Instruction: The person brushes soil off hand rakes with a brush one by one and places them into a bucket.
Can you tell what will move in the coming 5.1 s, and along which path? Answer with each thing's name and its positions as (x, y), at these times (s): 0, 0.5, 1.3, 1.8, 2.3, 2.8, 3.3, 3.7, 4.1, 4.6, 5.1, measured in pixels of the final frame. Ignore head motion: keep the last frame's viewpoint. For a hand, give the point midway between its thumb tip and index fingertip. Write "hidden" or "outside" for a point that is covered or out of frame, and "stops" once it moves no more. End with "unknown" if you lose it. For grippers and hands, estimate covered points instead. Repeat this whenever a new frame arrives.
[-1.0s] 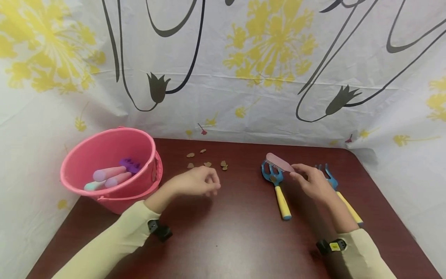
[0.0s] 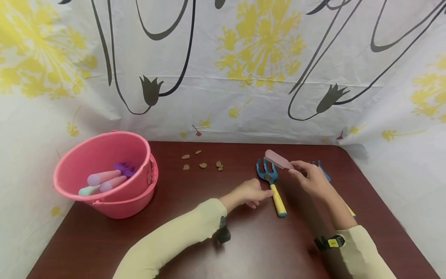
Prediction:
pink brush: (285, 164) (288, 161) (311, 168) (308, 169) (307, 170) (296, 167) (272, 163) (251, 160) (244, 159) (242, 162) (233, 168)
blue hand rake with yellow handle: (273, 187) (273, 186) (272, 186) (270, 186) (266, 184) (252, 177) (229, 179) (220, 182) (217, 180) stops
left hand: (271, 196) (281, 190) (278, 187) (275, 189) (273, 191) (260, 180) (239, 184) (230, 186) (229, 184) stops
right hand: (294, 168) (297, 165) (318, 172) (317, 174) (316, 175) (304, 172) (281, 165) (261, 161) (254, 161) (250, 163) (243, 168)

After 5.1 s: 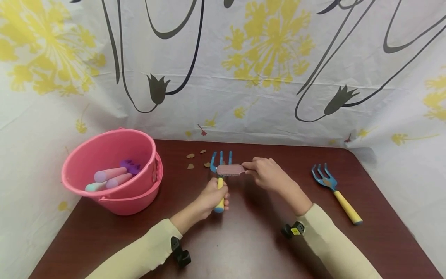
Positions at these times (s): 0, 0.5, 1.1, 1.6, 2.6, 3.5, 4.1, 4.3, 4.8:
pink brush: (238, 169) (240, 166) (239, 164) (239, 171) (241, 159) (251, 163) (256, 162) stops
blue hand rake with yellow handle: (220, 181) (221, 183) (220, 181) (223, 184) (220, 182) (216, 180) (209, 169) (208, 167) (205, 171)
left hand: (231, 187) (232, 187) (231, 186) (233, 189) (230, 188) (226, 185) (215, 174) (210, 174) (206, 178)
right hand: (248, 169) (249, 167) (248, 166) (248, 171) (251, 162) (260, 167) (264, 166) stops

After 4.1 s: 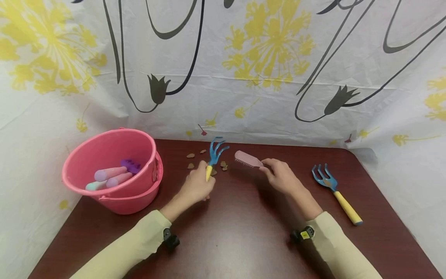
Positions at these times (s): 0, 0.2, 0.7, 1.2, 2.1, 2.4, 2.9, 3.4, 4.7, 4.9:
pink brush: (256, 162) (258, 161) (256, 159) (250, 159) (231, 165) (225, 167) (230, 165) (233, 163) (249, 161) (252, 162)
blue hand rake with yellow handle: (209, 168) (208, 166) (205, 170) (204, 173) (204, 176) (203, 176) (203, 177) (204, 176) (198, 172) (198, 171)
left hand: (215, 174) (211, 173) (206, 178) (206, 184) (205, 186) (204, 186) (204, 186) (204, 185) (198, 181) (198, 180)
right hand: (264, 166) (266, 165) (264, 163) (258, 164) (240, 168) (234, 170) (238, 168) (241, 166) (256, 164) (259, 165)

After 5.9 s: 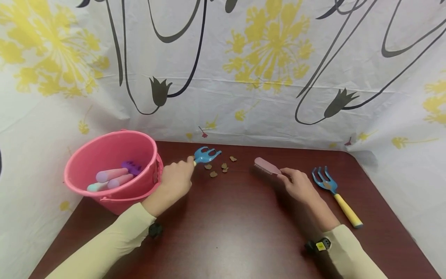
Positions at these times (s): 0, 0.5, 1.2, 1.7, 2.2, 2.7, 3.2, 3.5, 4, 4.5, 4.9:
blue hand rake with yellow handle: (193, 164) (190, 162) (186, 157) (185, 151) (176, 144) (157, 140) (141, 139) (131, 139) (115, 141) (100, 150) (107, 154)
left hand: (194, 174) (189, 172) (185, 166) (183, 160) (175, 155) (157, 152) (142, 150) (133, 146) (117, 149) (97, 160) (106, 164)

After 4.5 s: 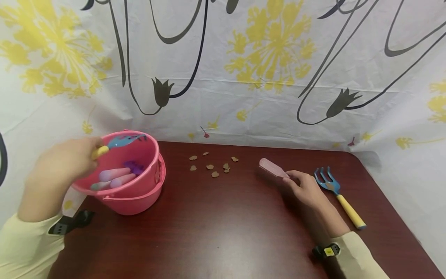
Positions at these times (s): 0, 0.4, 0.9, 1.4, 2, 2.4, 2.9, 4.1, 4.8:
pink brush: (279, 172) (280, 173) (280, 172) (283, 173) (281, 170) (285, 167) (287, 166) (321, 175) (348, 182)
blue hand rake with yellow handle: (103, 150) (109, 153) (115, 157) (119, 162) stops
left hand: (100, 159) (109, 164) (116, 159) (123, 164) (126, 158) (141, 140) (176, 147) (242, 188) (279, 205)
right hand: (289, 177) (289, 177) (289, 177) (291, 177) (290, 175) (294, 172) (297, 171) (331, 182) (358, 191)

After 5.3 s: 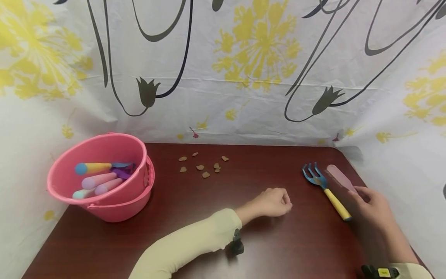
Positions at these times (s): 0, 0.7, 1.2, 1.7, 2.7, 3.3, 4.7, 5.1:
pink brush: (346, 182) (353, 187) (354, 190) (355, 189) (365, 188) (371, 183) (360, 175) (344, 167)
blue hand rake with yellow handle: (328, 191) (328, 191) (328, 191) (328, 191) (328, 191) (327, 192) hidden (287, 180)
left hand: (294, 206) (305, 208) (317, 210) unknown
right hand: (354, 191) (361, 197) (363, 200) (364, 200) (373, 198) (379, 194) (369, 186) (353, 178)

